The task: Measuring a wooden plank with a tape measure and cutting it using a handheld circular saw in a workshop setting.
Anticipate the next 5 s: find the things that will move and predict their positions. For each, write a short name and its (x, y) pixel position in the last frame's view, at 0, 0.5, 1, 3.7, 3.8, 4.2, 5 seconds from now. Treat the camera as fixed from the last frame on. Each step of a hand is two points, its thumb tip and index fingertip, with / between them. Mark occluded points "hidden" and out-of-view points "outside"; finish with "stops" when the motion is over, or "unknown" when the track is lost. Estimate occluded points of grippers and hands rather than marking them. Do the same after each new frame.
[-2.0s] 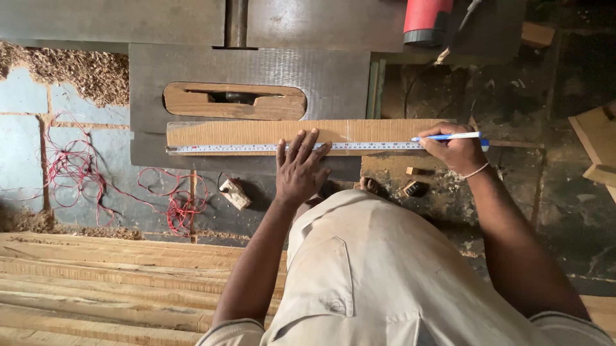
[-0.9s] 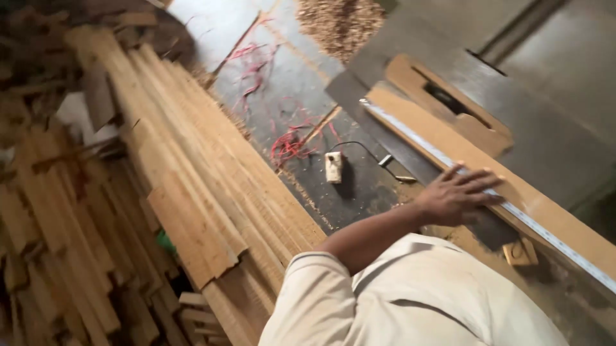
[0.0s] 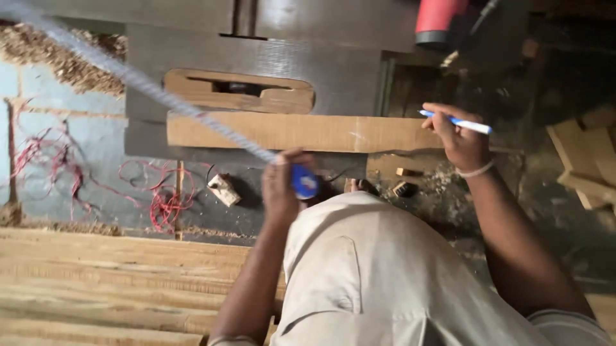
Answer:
shorter wooden plank with one chalk cross: (308, 133) (312, 136) (321, 130) (302, 141) (308, 140) (334, 140) (310, 145)
blue and white tape measure: (302, 180) (272, 166) (264, 126) (229, 91) stops
blue and white pen: (456, 122) (440, 133) (456, 135) outside outside hidden hidden
red handheld circular saw: (439, 21) (439, 21) (439, 21) hidden hidden hidden (461, 240)
left hand: (287, 158)/(302, 154) (250, 149)/(265, 142) (240, 110)/(243, 97) (309, 160)/(303, 124) (310, 159)/(304, 123) (347, 149)/(333, 103) (348, 168)/(348, 122)
right hand: (427, 124)/(420, 115) (425, 130)/(423, 124) (435, 135)/(433, 132) unknown

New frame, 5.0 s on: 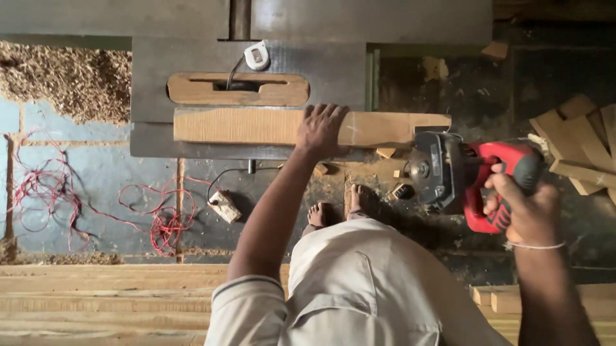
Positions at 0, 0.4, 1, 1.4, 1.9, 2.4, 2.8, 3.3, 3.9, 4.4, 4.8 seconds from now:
shorter wooden plank with one chalk cross: (310, 128) (305, 129) (296, 129) (291, 130) (287, 130) (288, 130) (287, 121) (289, 110) (286, 105) (295, 102) (296, 107)
red handheld circular saw: (472, 178) (464, 176) (458, 160) (455, 142) (457, 115) (452, 92) (500, 81) (470, 152) (460, 136) (463, 159) (455, 160)
left hand: (348, 152)/(344, 107) (351, 152)/(343, 107) (351, 152)/(345, 106) (351, 152)/(343, 106) (348, 152)/(343, 105) (350, 153)/(342, 105) (350, 138)/(339, 108) (343, 123)/(339, 94) (343, 122)/(338, 92) (342, 133)/(342, 86) (345, 130)/(340, 87)
right hand: (499, 179)/(498, 168) (474, 186)/(480, 181) (473, 167)/(480, 164) (471, 144)/(477, 134) (475, 113)/(480, 115) (471, 83)/(479, 86) (531, 75)/(536, 64) (488, 145)/(492, 127) (481, 133)/(487, 121) (480, 154)/(487, 136) (472, 155)/(483, 143)

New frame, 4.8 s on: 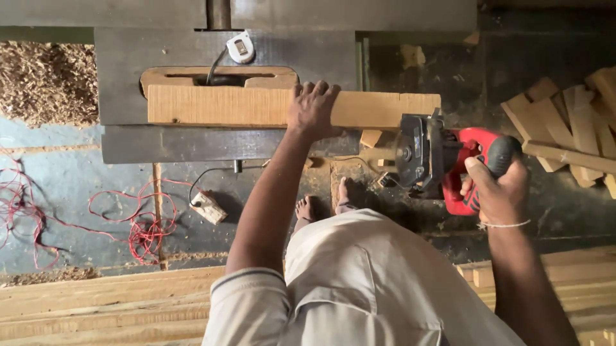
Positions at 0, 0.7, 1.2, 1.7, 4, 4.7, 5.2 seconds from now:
shorter wooden plank with one chalk cross: (291, 107) (283, 104) (274, 102) (267, 96) (353, 149) (332, 324) outside
red handheld circular saw: (454, 161) (451, 150) (453, 136) (454, 102) hidden hidden hidden
left hand: (342, 131)/(337, 86) (343, 135)/(338, 85) (343, 133)/(339, 83) (343, 130)/(338, 81) (386, 194)/(372, 183) (392, 324)/(373, 343) outside
right hand: (472, 157)/(482, 145) (471, 147)/(474, 126) (473, 134)/(477, 116) (472, 94)/(481, 86) (437, 75)/(424, 73) (347, 237)/(338, 240) (376, 165)/(367, 156)

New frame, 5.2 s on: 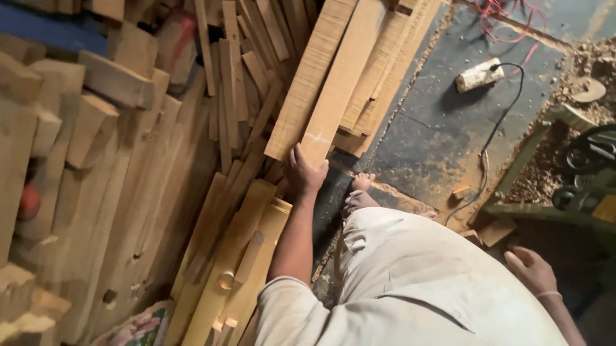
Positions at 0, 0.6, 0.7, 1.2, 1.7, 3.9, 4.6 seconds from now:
shorter wooden plank with one chalk cross: (344, 77) (292, 84) stops
left hand: (325, 161)/(297, 143) (369, 166)/(365, 144) (382, 178)/(379, 159) (434, 211)/(444, 193) (443, 280)/(456, 278) unknown
right hand: (507, 255)/(516, 248) (502, 288)/(507, 283) (502, 301)/(506, 297) outside (285, 267)/(283, 260) outside outside

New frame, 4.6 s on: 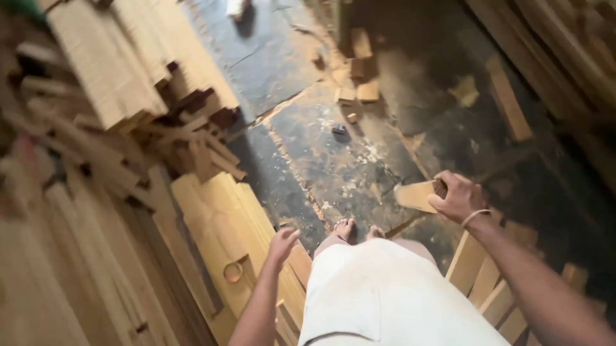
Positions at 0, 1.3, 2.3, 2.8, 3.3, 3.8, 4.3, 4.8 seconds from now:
longer wooden plank with chalk crosses and numbers: (422, 196) outside outside outside outside outside outside outside
left hand: (299, 230)/(296, 228) outside outside outside outside outside outside outside
right hand: (435, 192)/(443, 177) outside outside outside unknown

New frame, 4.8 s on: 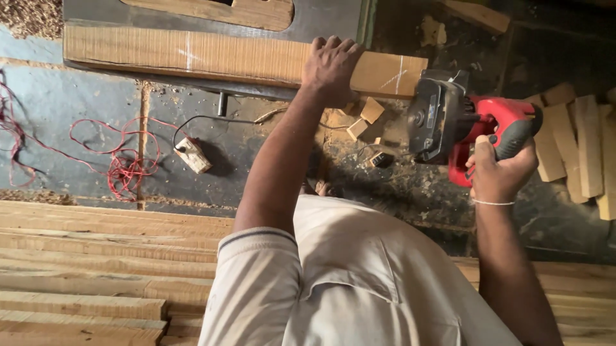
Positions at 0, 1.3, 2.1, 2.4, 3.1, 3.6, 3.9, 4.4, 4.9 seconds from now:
red handheld circular saw: (472, 127) (488, 56) (511, 122) (504, 113) (497, 94) (492, 135) (476, 130) (470, 125) (470, 95)
longer wooden plank with chalk crosses and numbers: (245, 59) (238, 57) (249, 40) (242, 37) (246, 39) (250, 32) (243, 30) (243, 29) (236, 24)
left hand: (359, 99)/(360, 47) (353, 110)/(363, 58) (359, 69)/(361, 41) (357, 65)/(362, 39) (360, 66)/(364, 40) (347, 88)/(353, 25) (343, 83)/(352, 27) stops
right hand: (483, 137)/(498, 120) (509, 56)/(533, 41) (522, 123)/(534, 109) (522, 113)/(532, 102) (527, 99)/(538, 93) (516, 136)/(525, 130) (490, 132)/(504, 123) (486, 129)/(503, 112) (488, 99)/(504, 79)

